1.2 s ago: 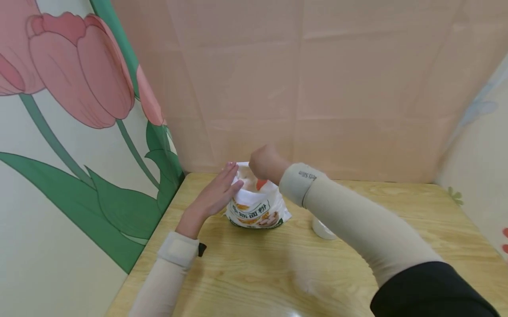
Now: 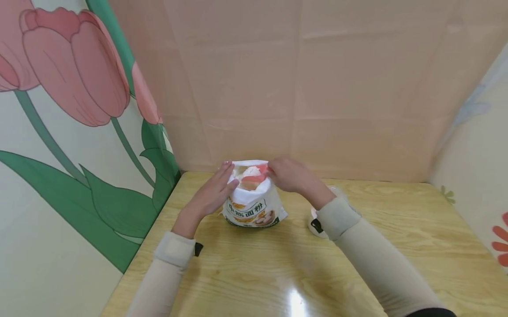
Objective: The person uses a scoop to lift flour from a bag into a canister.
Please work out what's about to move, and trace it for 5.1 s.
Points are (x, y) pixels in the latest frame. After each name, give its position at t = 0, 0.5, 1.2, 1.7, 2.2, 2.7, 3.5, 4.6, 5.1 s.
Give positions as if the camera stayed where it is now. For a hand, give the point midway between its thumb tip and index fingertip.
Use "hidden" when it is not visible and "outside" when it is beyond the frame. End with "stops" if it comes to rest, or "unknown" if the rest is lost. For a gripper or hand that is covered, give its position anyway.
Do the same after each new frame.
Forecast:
pink plastic scoop: (256, 174) (259, 171) (270, 171) (290, 171) (309, 173) (326, 178) (344, 187) (343, 192) (342, 191)
right hand: (278, 175) (281, 175) (295, 177) (315, 178) (334, 182) (352, 187) (371, 195) (368, 194) (365, 190)

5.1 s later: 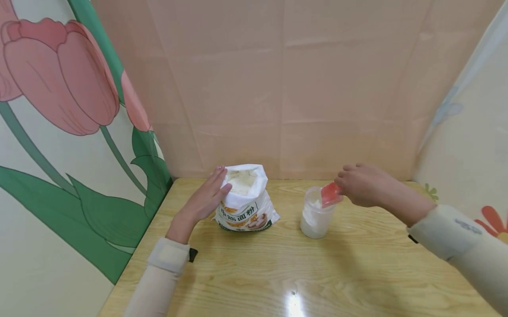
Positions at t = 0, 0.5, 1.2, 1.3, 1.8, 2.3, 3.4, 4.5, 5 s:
pink plastic scoop: (331, 194) (332, 193) (324, 186) (321, 185) (300, 182) (278, 178) (266, 172) (240, 183) (233, 183)
right hand: (353, 192) (355, 193) (348, 189) (344, 188) (325, 185) (303, 182) (289, 173) (257, 181) (247, 183)

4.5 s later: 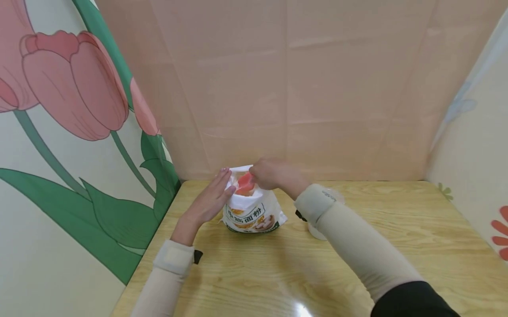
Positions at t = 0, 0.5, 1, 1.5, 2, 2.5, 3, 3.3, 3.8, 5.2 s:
pink plastic scoop: (246, 183) (240, 184) (242, 182) (244, 180) (250, 178) (259, 175) (279, 172) (298, 173) (322, 179) (335, 195)
right hand: (263, 181) (253, 183) (257, 182) (266, 180) (273, 180) (282, 177) (304, 176) (324, 179) (347, 185) (354, 191)

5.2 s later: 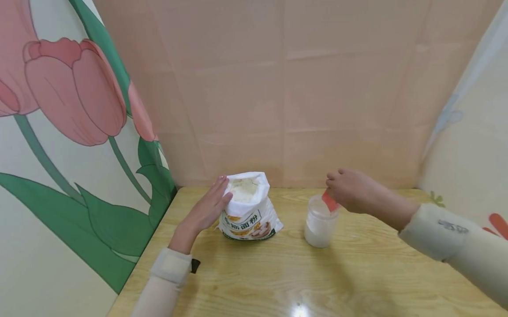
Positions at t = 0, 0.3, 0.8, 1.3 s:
pink plastic scoop: (330, 200) (328, 197) (329, 188) (322, 179)
right hand: (349, 196) (347, 195) (353, 191) (346, 185)

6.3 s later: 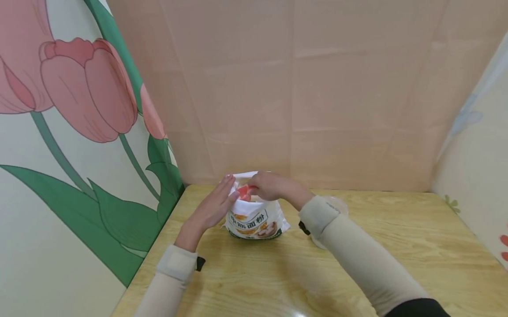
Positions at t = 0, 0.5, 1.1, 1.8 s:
pink plastic scoop: (245, 192) (247, 191) (251, 186) (256, 185)
right hand: (260, 194) (265, 191) (272, 188) (279, 188)

